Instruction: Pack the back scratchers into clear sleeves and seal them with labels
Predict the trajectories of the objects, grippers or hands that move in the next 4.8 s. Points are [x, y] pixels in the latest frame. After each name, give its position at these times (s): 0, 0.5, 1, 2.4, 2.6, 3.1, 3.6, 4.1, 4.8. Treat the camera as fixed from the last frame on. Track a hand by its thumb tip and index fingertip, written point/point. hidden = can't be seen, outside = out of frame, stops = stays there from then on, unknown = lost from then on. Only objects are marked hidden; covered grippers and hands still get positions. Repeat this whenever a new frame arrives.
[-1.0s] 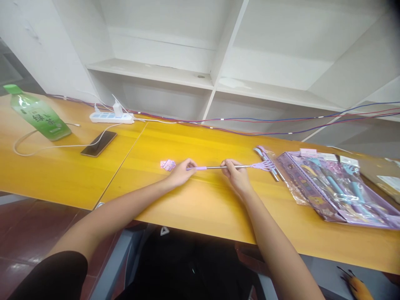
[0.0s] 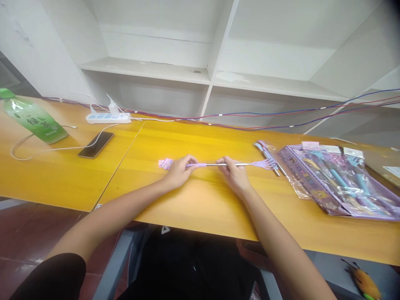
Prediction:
purple telescopic back scratcher: [224, 165] [214, 161] [213, 163] [204, 166] [204, 171] [200, 174] [200, 174] [218, 188] [220, 191]
left hand: [198, 166]/[197, 165] [197, 163]/[197, 163] [194, 161]/[193, 164] [199, 167]/[196, 168] [199, 172]/[198, 172] [198, 175]/[191, 175] [189, 174]/[181, 176] [151, 172]/[148, 175] [146, 173]/[142, 174]
right hand: [225, 157]/[217, 164] [226, 153]/[218, 153] [235, 153]/[232, 162] [221, 156]/[220, 167] [214, 162]/[217, 171] [203, 170]/[207, 174] [212, 173]/[216, 179] [284, 198]/[286, 206] [288, 201]/[295, 214]

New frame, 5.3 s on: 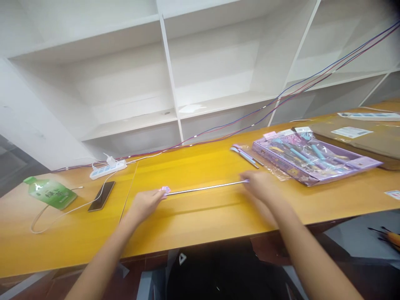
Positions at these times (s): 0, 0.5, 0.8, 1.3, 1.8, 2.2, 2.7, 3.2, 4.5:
purple telescopic back scratcher: [204, 188] [193, 199] [192, 199] [197, 191] [207, 201] [206, 201] [190, 197] [191, 205] [217, 206]
left hand: [164, 197]/[164, 197] [188, 202]/[184, 204] [187, 204]/[185, 204] [157, 199]/[153, 201] [147, 210]/[142, 214] [146, 212]/[140, 215] [175, 204]/[171, 205] [188, 209]/[182, 209] [147, 214]/[141, 217]
right hand: [244, 181]/[241, 184] [201, 196]/[202, 200] [199, 198]/[199, 201] [236, 186]/[236, 188] [263, 189]/[266, 194] [269, 189]/[270, 191] [217, 190]/[217, 189] [202, 200]/[205, 201] [289, 197]/[288, 198]

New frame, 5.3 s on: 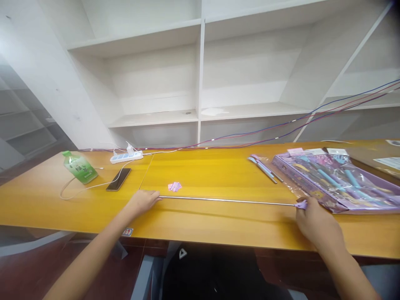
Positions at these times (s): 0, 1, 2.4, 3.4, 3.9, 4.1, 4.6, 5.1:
purple telescopic back scratcher: [226, 201] [202, 186] [202, 190] [203, 187] [197, 173] [200, 175] stops
clear plastic sleeve: [273, 170] [273, 170] [275, 170] [230, 176] [207, 179] stops
left hand: [158, 198]/[153, 199] [200, 189]/[196, 192] [202, 192]/[199, 195] [200, 188]/[201, 189] [201, 183]/[204, 177] [203, 187]/[205, 182] stops
right hand: [303, 202]/[302, 202] [219, 184]/[219, 186] [254, 168]/[254, 169] unknown

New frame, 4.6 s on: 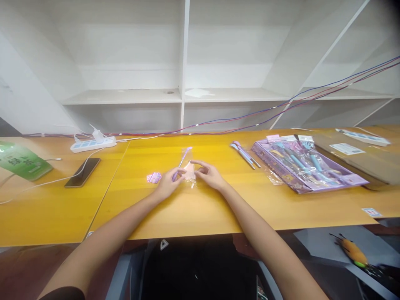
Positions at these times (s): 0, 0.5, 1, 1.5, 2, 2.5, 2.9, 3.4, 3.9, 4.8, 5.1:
purple telescopic back scratcher: [181, 164] [182, 165] [185, 167] [187, 170] [188, 178] [202, 166] [218, 170] [206, 183] [206, 184] [206, 186] [202, 189]
clear plastic sleeve: [190, 172] [191, 170] [191, 164] [189, 171] [192, 174] [193, 175] [186, 166] [190, 168] [183, 177] [184, 166] [181, 166]
left hand: [185, 177]/[185, 173] [186, 179]/[187, 174] [187, 181]/[187, 176] [187, 184]/[189, 180] [184, 194]/[191, 189] [186, 192]/[193, 186] [184, 182]/[185, 176] [188, 182]/[188, 174] [192, 187]/[190, 179] [188, 179]/[189, 183] [187, 176]/[187, 186]
right hand: [194, 172]/[190, 162] [195, 171]/[191, 161] [194, 172]/[190, 161] [189, 178]/[187, 173] [192, 169]/[192, 168] [213, 154]/[211, 158] [220, 152]/[218, 157] [193, 171]/[193, 165] unknown

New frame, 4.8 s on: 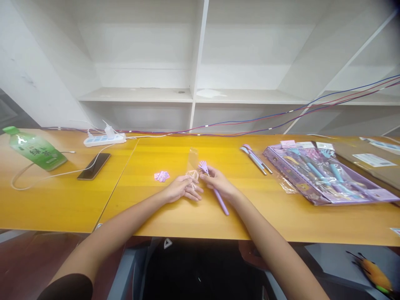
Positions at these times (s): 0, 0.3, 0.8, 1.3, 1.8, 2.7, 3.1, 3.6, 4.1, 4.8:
purple telescopic back scratcher: [214, 188] [210, 190] [209, 191] [210, 187] [211, 190] [218, 179] [212, 178] [206, 179] [205, 180] [199, 174]
clear plastic sleeve: [193, 166] [191, 165] [188, 165] [180, 172] [179, 174] [167, 171] [170, 171] [173, 175] [173, 173] [164, 164]
left hand: [196, 179]/[196, 183] [195, 176]/[195, 187] [195, 174]/[194, 182] [198, 180]/[199, 175] [198, 187]/[197, 173] [191, 174]/[185, 163] [192, 177]/[187, 164] [195, 180]/[193, 169] [191, 173]/[194, 175] [186, 168]/[183, 164]
right hand: [200, 175]/[198, 170] [195, 177]/[195, 170] [191, 183]/[193, 169] [195, 175]/[197, 164] [195, 180]/[192, 169] [208, 172]/[205, 167] [205, 177]/[207, 175] [202, 181]/[210, 178] [201, 182]/[213, 179] [202, 175]/[206, 176]

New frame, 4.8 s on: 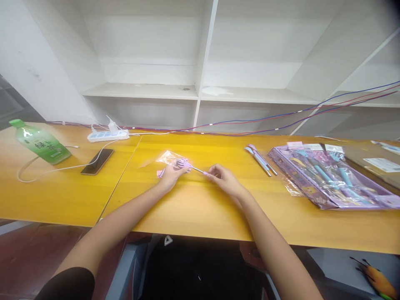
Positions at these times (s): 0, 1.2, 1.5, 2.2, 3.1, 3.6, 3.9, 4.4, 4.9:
purple telescopic back scratcher: [202, 172] [183, 168] [182, 166] [184, 167] [187, 166] [187, 166] [187, 165] [187, 165] [190, 162]
clear plastic sleeve: [168, 161] [170, 162] [177, 162] [183, 165] [185, 160] [184, 159] [183, 158] [183, 159] [187, 154]
left hand: [189, 166]/[186, 162] [197, 179]/[196, 172] [206, 192]/[202, 190] [197, 177]/[197, 181] [197, 175]/[196, 168] [198, 179]/[197, 168] [200, 187]/[197, 167] [200, 186]/[196, 168] [203, 191]/[201, 169]
right hand: [206, 174]/[210, 174] [203, 180]/[205, 177] [199, 184]/[201, 183] [198, 190]/[197, 183] [198, 185]/[199, 187] [199, 182]/[202, 184] [199, 180]/[204, 183] [199, 179]/[201, 180] [197, 184]/[206, 189]

